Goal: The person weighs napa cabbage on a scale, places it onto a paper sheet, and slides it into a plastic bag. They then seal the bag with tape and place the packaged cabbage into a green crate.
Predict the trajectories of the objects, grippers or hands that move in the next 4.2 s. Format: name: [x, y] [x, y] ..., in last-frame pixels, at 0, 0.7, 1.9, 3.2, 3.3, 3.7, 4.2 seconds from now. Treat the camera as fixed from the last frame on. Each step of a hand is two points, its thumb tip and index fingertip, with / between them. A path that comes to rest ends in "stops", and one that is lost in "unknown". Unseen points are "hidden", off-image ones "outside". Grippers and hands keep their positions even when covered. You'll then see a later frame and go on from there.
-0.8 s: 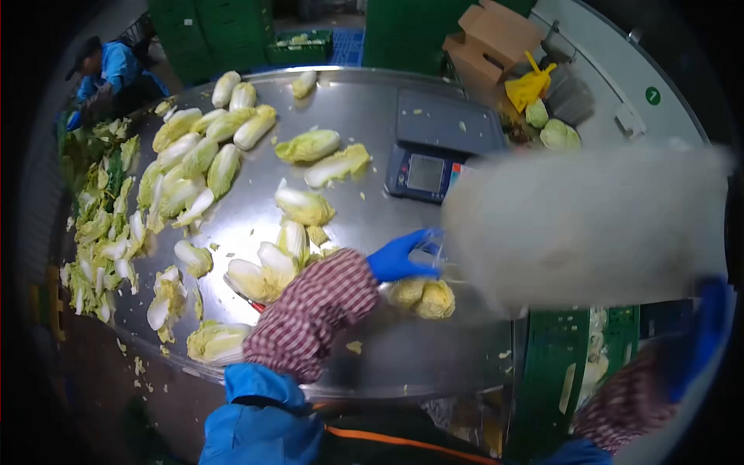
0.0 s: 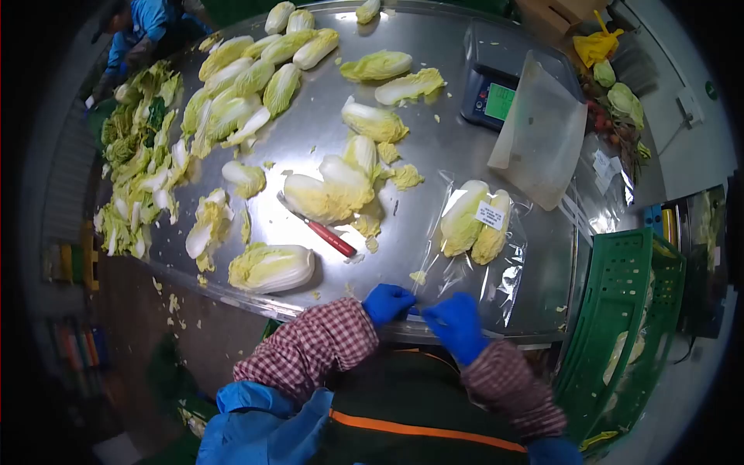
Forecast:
clear plastic bag of napa cabbage: [475, 227] [470, 226] [475, 225] [487, 250] [541, 143] [535, 50] [531, 54]
left hand: [414, 300]/[411, 304] [416, 305]/[413, 310] [402, 288]/[415, 280] [439, 238]/[436, 230] [489, 129]/[491, 129] [486, 35]/[476, 29] [526, 56]/[498, 37]
right hand: [428, 318]/[429, 313] [418, 324]/[419, 318] [531, 353]/[529, 335] [512, 277]/[512, 267] [577, 162]/[565, 157] [573, 94]/[575, 95] [539, 59]/[551, 65]

